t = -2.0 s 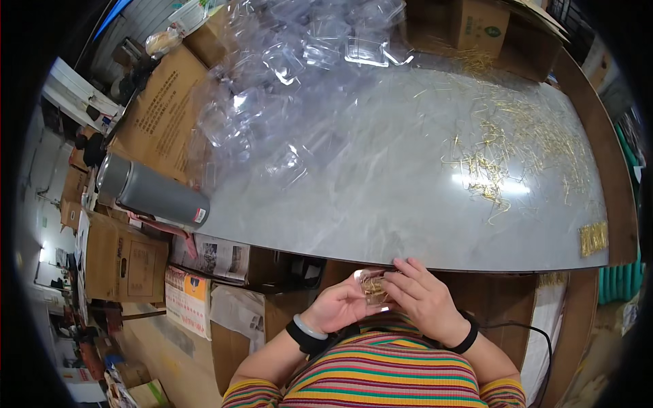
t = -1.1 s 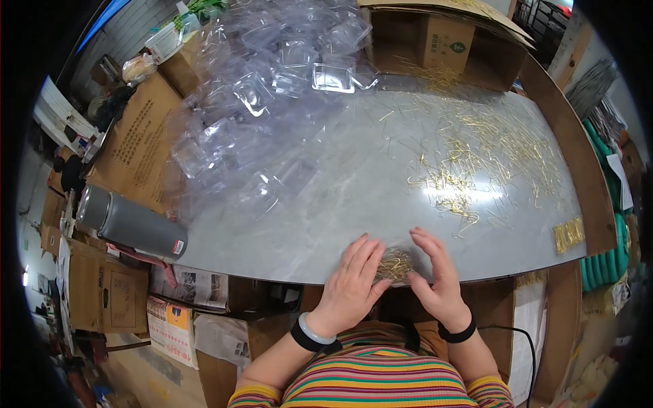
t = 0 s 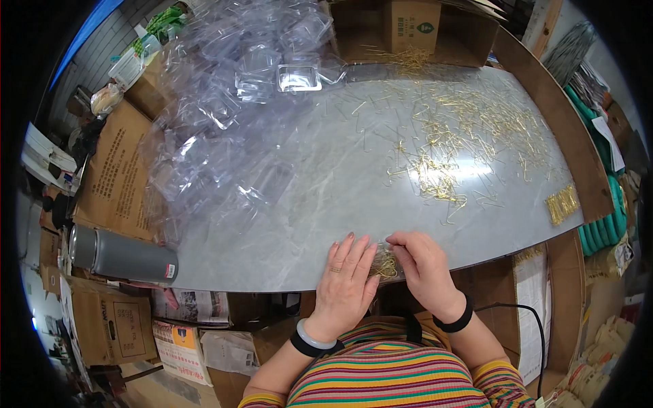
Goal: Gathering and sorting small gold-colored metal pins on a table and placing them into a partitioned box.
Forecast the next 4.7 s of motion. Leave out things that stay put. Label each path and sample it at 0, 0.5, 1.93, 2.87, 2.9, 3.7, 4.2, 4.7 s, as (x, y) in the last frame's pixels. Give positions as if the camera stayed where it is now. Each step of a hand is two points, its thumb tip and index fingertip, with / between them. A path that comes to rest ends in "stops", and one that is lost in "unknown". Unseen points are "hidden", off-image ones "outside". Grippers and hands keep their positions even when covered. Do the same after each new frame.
clear plastic tray of gold pins: (384, 262) (380, 263) (368, 253) (299, 221) stops
bunch of gold pins: (435, 184) (435, 184) (435, 175) (392, 193) (391, 197) (379, 223) (378, 241) (378, 241)
left hand: (374, 278)/(374, 245) (373, 279)/(373, 250) (362, 277)/(358, 243) (363, 270)/(363, 249) (363, 269)/(363, 248) (363, 263)/(348, 226) (378, 261)/(371, 224) (379, 260)/(370, 230)
right hand: (394, 255)/(394, 239) (388, 276)/(391, 251) (421, 233)/(421, 190) (387, 253)/(384, 213) (386, 249)/(386, 210) (391, 257)/(376, 236) (393, 231)/(377, 211) (392, 220)/(375, 207)

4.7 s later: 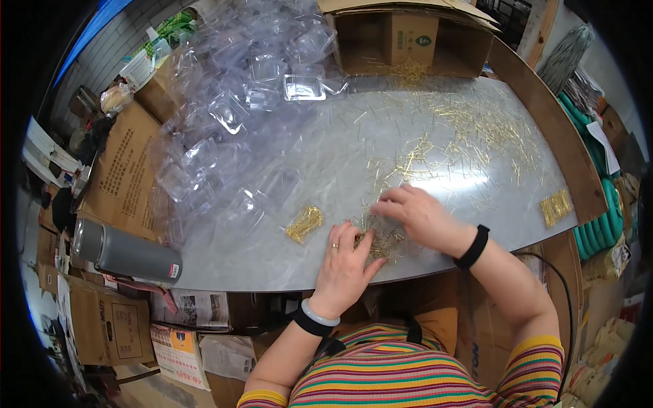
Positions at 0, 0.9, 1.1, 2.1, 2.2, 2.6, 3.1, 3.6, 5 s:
bunch of gold pins: (380, 241) (380, 241) (382, 241) (389, 250) (389, 249) (365, 251) (368, 249) (368, 246) (385, 249)
left hand: (380, 261)/(371, 232) (380, 260)/(369, 231) (380, 261)/(370, 230) (383, 262)/(383, 228) (385, 265)/(384, 225) (363, 268)/(360, 226) (367, 266)/(367, 226) (364, 263)/(360, 234) (371, 263)/(377, 232)
right hand: (393, 223)/(376, 210) (418, 183)/(412, 172) (425, 182)/(422, 165) (393, 266)/(393, 230) (399, 260)/(401, 220) (383, 265)/(379, 243) (385, 261)/(379, 238) (385, 253)/(379, 237) (384, 267)/(387, 217)

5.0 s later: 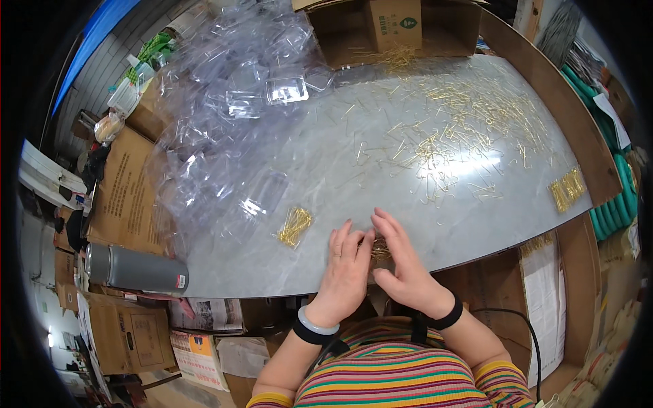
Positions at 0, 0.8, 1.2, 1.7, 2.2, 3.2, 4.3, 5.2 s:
clear plastic tray of gold pins: (294, 226) (294, 226) (294, 226) (294, 226) (294, 226) (294, 226) (294, 226) (295, 273)
bunch of gold pins: (379, 248) (352, 251) (358, 251) (382, 246) (375, 247) (355, 253) (371, 259) (364, 253)
left hand: (367, 263)/(370, 231) (351, 268)/(342, 225) (358, 274)/(354, 247) (375, 269)/(368, 228) (365, 267)/(363, 232) (351, 279)/(338, 243) (367, 278)/(360, 241) (278, 286)/(281, 289)
right hand: (379, 268)/(376, 215) (381, 264)/(366, 241) (378, 265)/(365, 240) (407, 263)/(397, 221) (383, 273)/(373, 217) (381, 265)/(367, 242) (383, 264)/(369, 242) (389, 261)/(371, 237)

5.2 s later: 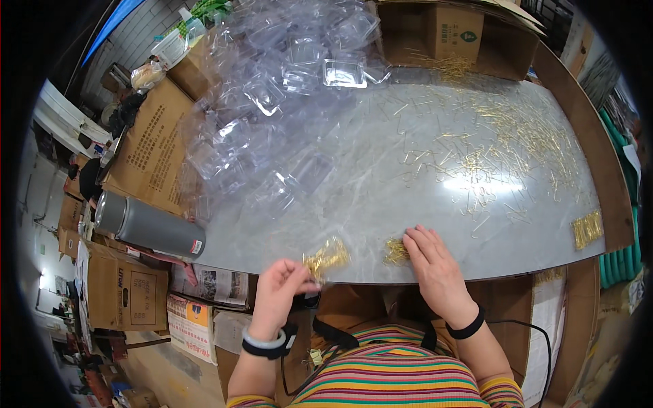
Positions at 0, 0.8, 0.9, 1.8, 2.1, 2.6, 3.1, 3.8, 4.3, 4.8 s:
clear plastic tray of gold pins: (325, 259) (377, 302) (371, 304) (387, 259) (387, 263) (406, 261) (397, 257) (399, 255) (385, 259) (379, 261)
bunch of gold pins: (397, 251) (379, 285) (371, 300) hidden hidden hidden hidden hidden hidden hidden
left hand: (303, 269)/(305, 273) (361, 301)/(363, 305) (360, 303)/(362, 307) (381, 271)/(375, 240) (383, 274)/(377, 238) (394, 271)/(395, 238) (390, 269)/(391, 244) (390, 268)/(390, 243) (381, 272)/(378, 239) (358, 296)/(364, 227)
right hand: (419, 264)/(408, 236) (404, 293)/(386, 270) (398, 309)/(381, 287) (406, 265)/(398, 240) (401, 268)/(388, 244) (421, 274)/(430, 239) (407, 275)/(410, 241) (406, 270)/(412, 240) (388, 274)/(397, 237) (376, 281)/(386, 243)

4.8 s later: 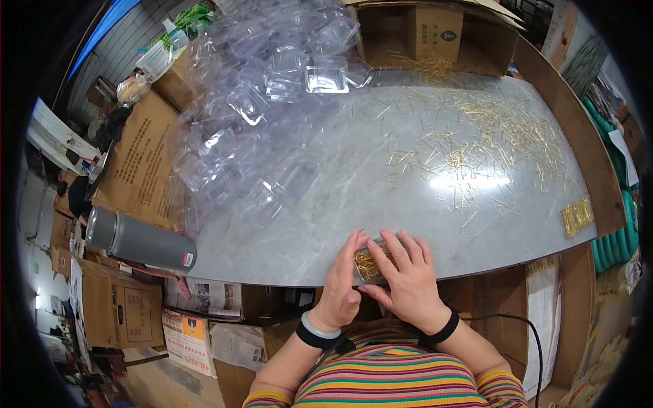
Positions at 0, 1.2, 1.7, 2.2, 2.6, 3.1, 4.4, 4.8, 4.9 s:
clear plastic tray of gold pins: (370, 263) (399, 257) (390, 263) (395, 265) (554, 228) (556, 223) (554, 228) stops
left hand: (352, 298)/(353, 230) (395, 278)/(391, 241) (390, 300)/(378, 229) (367, 282)/(341, 224) (371, 279)/(343, 224) (368, 279)/(348, 229) (409, 274)/(375, 225) (423, 274)/(388, 224) (425, 281)/(394, 227)
right hand: (369, 283)/(376, 245) (398, 267)/(403, 230) (392, 286)/(390, 249) (408, 279)/(407, 252) (543, 240)/(557, 228) (534, 231)/(562, 216) (473, 233)/(466, 217) (475, 243)/(487, 207) (443, 266)/(466, 221)

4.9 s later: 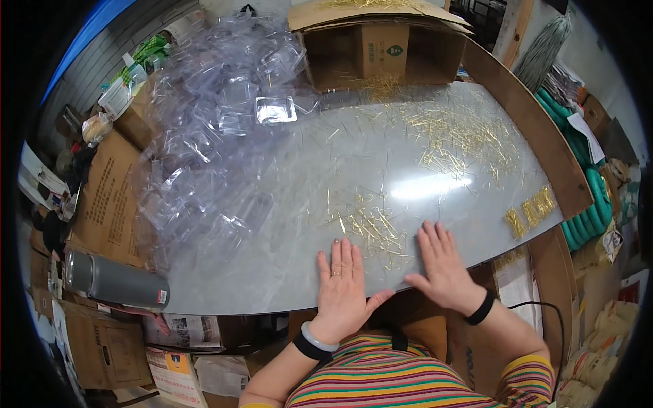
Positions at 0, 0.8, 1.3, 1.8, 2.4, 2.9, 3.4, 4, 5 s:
bunch of gold pins: (374, 226) (345, 246) (350, 245) (355, 259) (370, 264) (373, 262) (370, 262) (370, 260) (364, 267)
left hand: (390, 293)/(352, 246) (329, 283)/(312, 240) (357, 276)/(334, 240) (364, 283)/(331, 233) (373, 281)/(368, 249) (374, 282)/(363, 246) (374, 279)/(347, 236) (373, 280)/(354, 239) (372, 281)/(346, 237)
right hand: (406, 276)/(423, 230) (377, 279)/(376, 249) (369, 273)/(365, 248) (387, 276)/(387, 248) (400, 198)/(402, 186) (355, 219)/(333, 210) (383, 250)/(366, 237) (399, 263)/(384, 242) (376, 266)/(355, 246)

